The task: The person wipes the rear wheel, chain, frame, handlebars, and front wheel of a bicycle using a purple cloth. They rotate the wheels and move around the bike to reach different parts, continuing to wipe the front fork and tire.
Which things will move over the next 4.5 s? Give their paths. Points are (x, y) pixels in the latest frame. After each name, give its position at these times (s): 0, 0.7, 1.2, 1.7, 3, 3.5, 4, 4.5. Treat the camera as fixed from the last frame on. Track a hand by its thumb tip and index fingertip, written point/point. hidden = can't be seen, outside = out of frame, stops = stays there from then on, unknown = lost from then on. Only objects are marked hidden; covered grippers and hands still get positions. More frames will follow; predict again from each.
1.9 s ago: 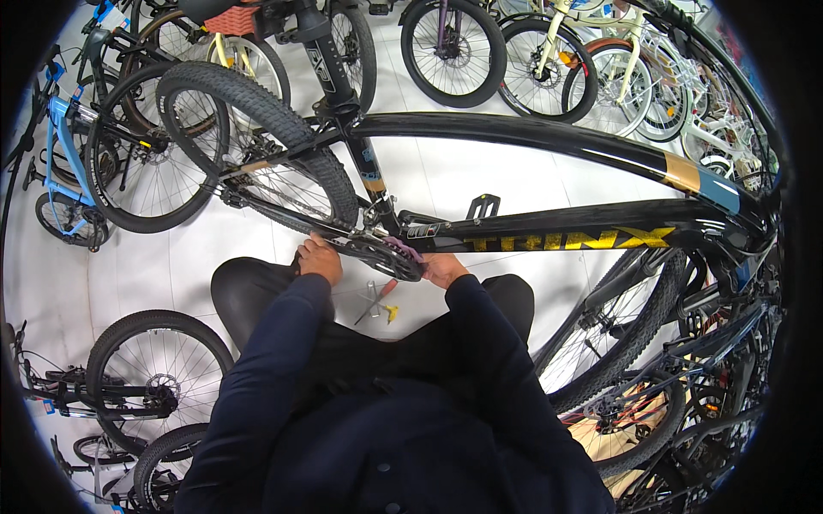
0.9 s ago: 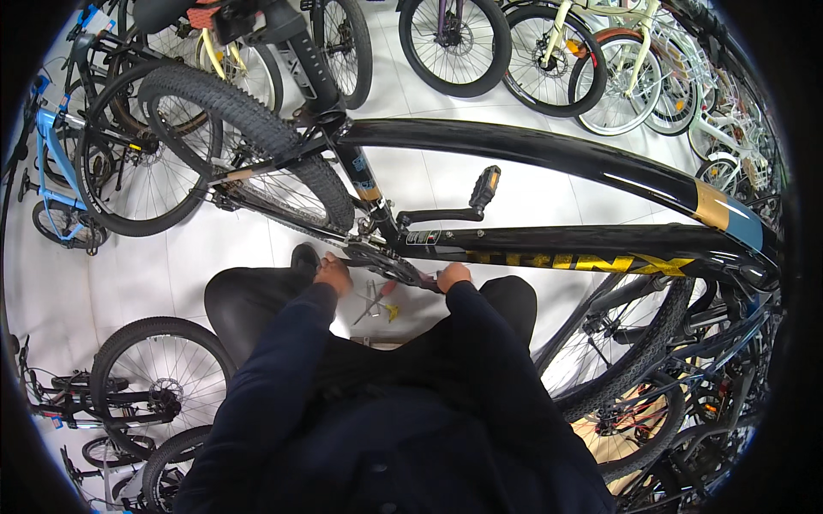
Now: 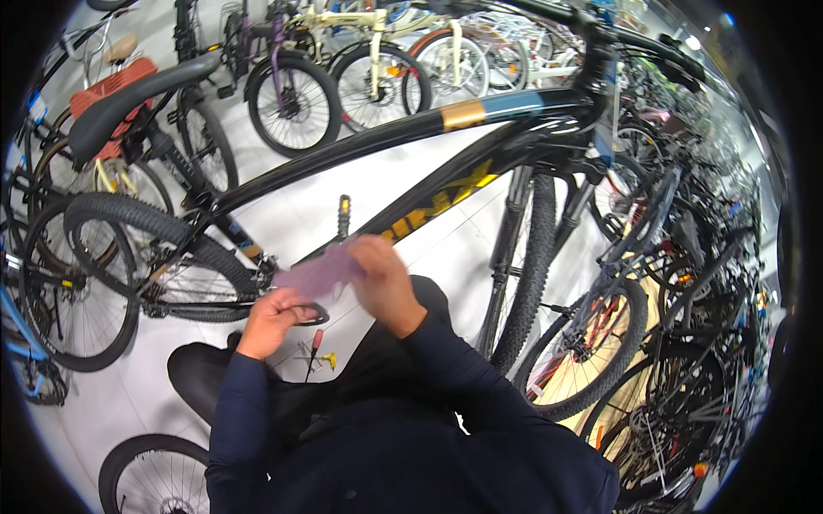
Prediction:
purple cloth: (321, 270) (590, 173) (404, 240) (561, 175) (533, 225) (531, 228) (550, 172) (550, 159)
black Trinx mountain bike: (431, 208) (419, 212) (439, 198) (425, 208) (436, 198) (464, 170) stops
left hand: (299, 312)/(306, 292) (355, 261)/(347, 240) (359, 257)/(346, 241) (366, 254)/(356, 237) (406, 229)/(390, 202) (471, 187)/(443, 179) (460, 193)/(427, 189) (462, 193)/(427, 188)
right hand: (350, 275)/(349, 256) (582, 178)/(599, 160) (387, 260)/(376, 247) (583, 175)/(594, 161) (542, 224)/(550, 208) (537, 230)/(547, 212) (539, 183)/(561, 156) (542, 145)/(590, 144)

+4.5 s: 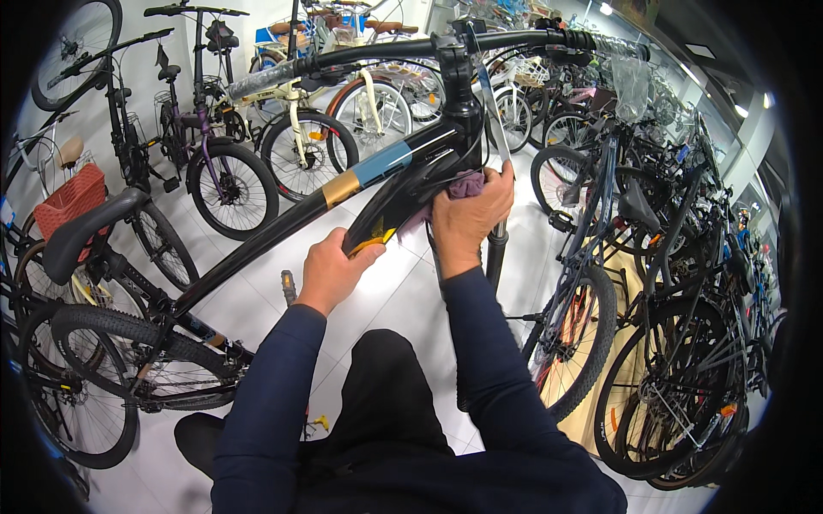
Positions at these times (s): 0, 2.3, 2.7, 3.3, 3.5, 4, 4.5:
purple cloth: (457, 190) hidden (557, 18) (345, 23) (287, 65) (185, 146) (258, 99)
black Trinx mountain bike: (370, 234) (328, 308) (246, 296) (168, 295) (167, 296) (134, 306) (146, 327)
left hand: (380, 249)/(351, 252) (228, 315)/(221, 318) (162, 343)/(161, 346) (133, 354)/(135, 357) (127, 359)/(133, 364) (98, 265)/(75, 256) (121, 267)/(109, 275)

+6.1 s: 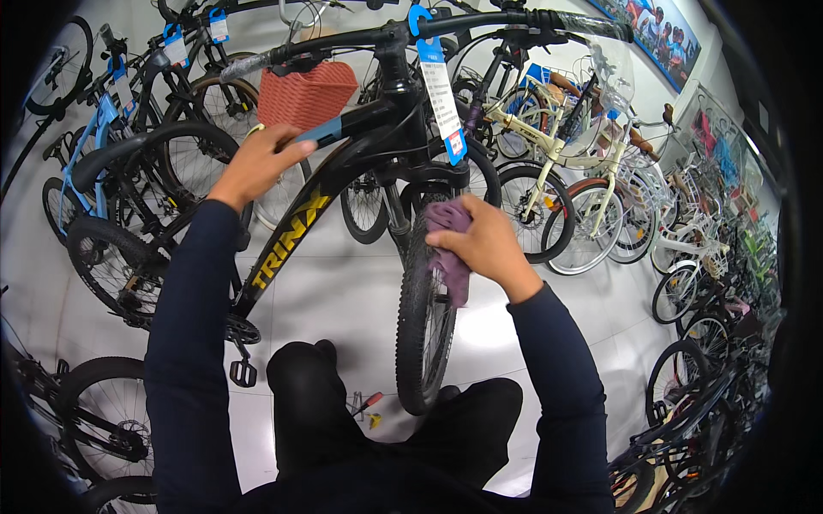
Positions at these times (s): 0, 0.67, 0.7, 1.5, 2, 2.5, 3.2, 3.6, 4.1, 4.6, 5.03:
purple cloth: (447, 244) (423, 194) (422, 194) (434, 173) (395, 149) (382, 63) (394, 153) (387, 133) (449, 74) (387, 70) (419, 81)
black Trinx mountain bike: (288, 242) (285, 243) (284, 245) (289, 241) (299, 231) (301, 229) (297, 233) (297, 234) (299, 233) (295, 235) (292, 236)
left hand: (312, 145)/(297, 146) (337, 153)/(297, 150) (338, 153)/(297, 150) (342, 154)/(304, 148) (343, 156)/(310, 149) (344, 160)/(309, 155) (326, 164)/(312, 146) (319, 167)/(305, 150) (324, 165)/(307, 152) stops
right hand: (433, 238)/(450, 215) (436, 167)/(446, 159) (434, 172)/(442, 163) (464, 124)/(466, 122) (404, 145)/(417, 104) (380, 87)/(392, 35) (403, 178)/(386, 149) (302, 142)/(313, 127) (455, 60)/(474, 55) (346, 116)/(362, 96) (415, 106)/(413, 106)

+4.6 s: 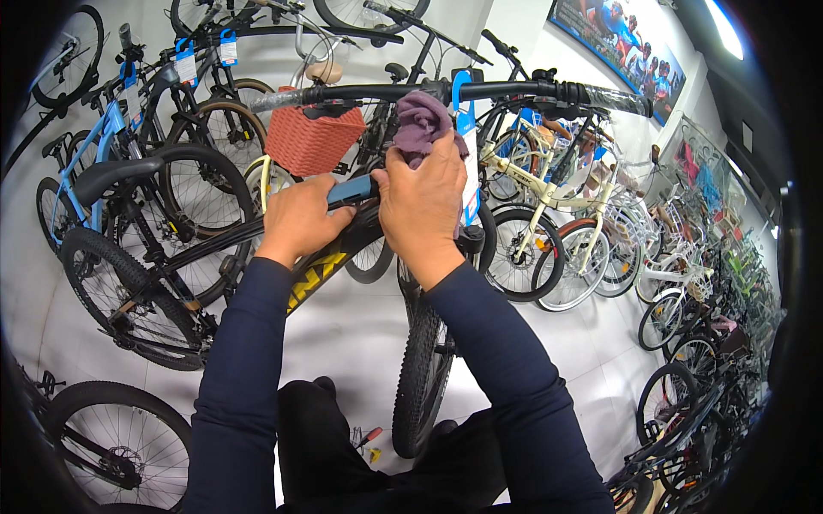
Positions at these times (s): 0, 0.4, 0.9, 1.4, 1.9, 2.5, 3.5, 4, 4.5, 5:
purple cloth: (420, 126) (449, 139) (404, 299) (401, 245) (375, 263) (364, 257) (386, 264) (377, 250) (393, 263) (378, 274)
black Trinx mountain bike: (311, 276) (309, 277) (305, 286) (305, 286) (293, 282) (293, 284) (289, 284) stops
left hand: (349, 210)/(330, 195) (350, 208)/(333, 194) (406, 317)/(397, 288) (398, 243)/(385, 230) (375, 264)/(369, 246) (364, 258)/(366, 247) (389, 270)/(391, 254) (378, 247)/(384, 248) (393, 267)/(391, 255) (383, 278)/(381, 254)
right hand: (379, 168)/(395, 149) (444, 164)/(440, 163) (398, 326)/(388, 311) (451, 324)/(452, 310) (463, 331)/(466, 320) (462, 329)/(466, 318) (459, 327)/(469, 311) stops

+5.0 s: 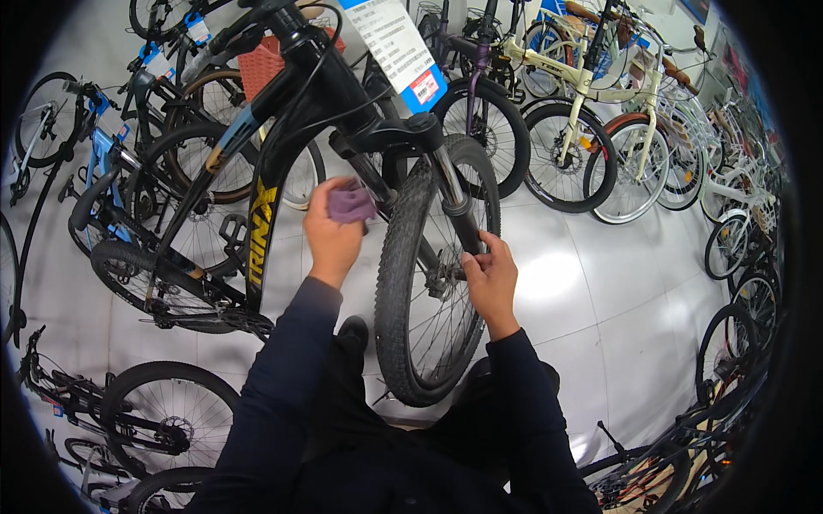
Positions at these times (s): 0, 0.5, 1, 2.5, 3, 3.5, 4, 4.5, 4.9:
purple cloth: (351, 204) (423, 194) (431, 181) (330, 215) (373, 218) (419, 241) (452, 140) (421, 119) (469, 195)
left hand: (358, 208)/(350, 180) (414, 206)/(396, 198) (423, 190)/(403, 183) (328, 206)/(335, 195) (367, 214)/(374, 197) (418, 250)/(416, 205) (422, 284)/(387, 226) (404, 293)/(382, 233) (379, 291)/(376, 231)
right hand: (467, 257)/(481, 235) (468, 257)/(483, 232) (464, 253)/(486, 229) (464, 249)/(478, 232) (465, 249)/(479, 232) (445, 270)/(476, 225) (424, 162)/(442, 126) (405, 129)/(406, 114) (459, 214)/(468, 182)

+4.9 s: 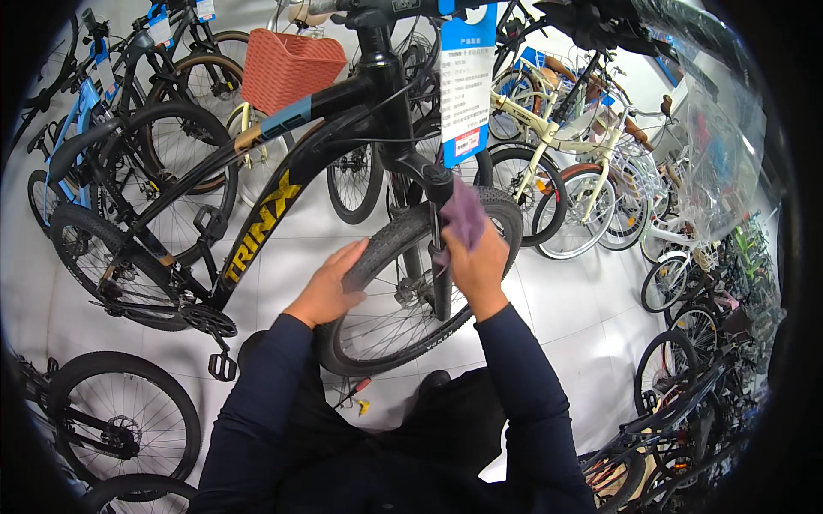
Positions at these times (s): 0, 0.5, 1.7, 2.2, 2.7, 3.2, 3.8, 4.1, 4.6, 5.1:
purple cloth: (462, 216) (470, 230) (467, 277) (441, 331) (432, 319) (417, 336) (392, 384) (378, 390) (374, 348) (369, 379)
black Trinx mountain bike: (261, 229) (261, 229) (265, 224) (266, 223) (264, 223) (267, 224) (276, 227) (279, 227) (273, 225) (267, 224)
left hand: (361, 295)/(366, 239) (364, 297)/(369, 237) (365, 302)/(374, 241) (377, 300)/(378, 236) (400, 315)/(387, 246) (389, 307)/(376, 246) (387, 300)/(372, 242) (384, 299)/(370, 241) (383, 304)/(370, 248) (373, 307)/(364, 251)
right hand: (451, 231)/(462, 206) (452, 258)/(470, 221) (484, 260)/(468, 267) (454, 329)/(455, 334) (425, 335)/(420, 323) (425, 334)/(420, 324) (391, 388)/(391, 382) (381, 397)/(383, 389) (376, 334)/(378, 332) (367, 386)/(365, 370)

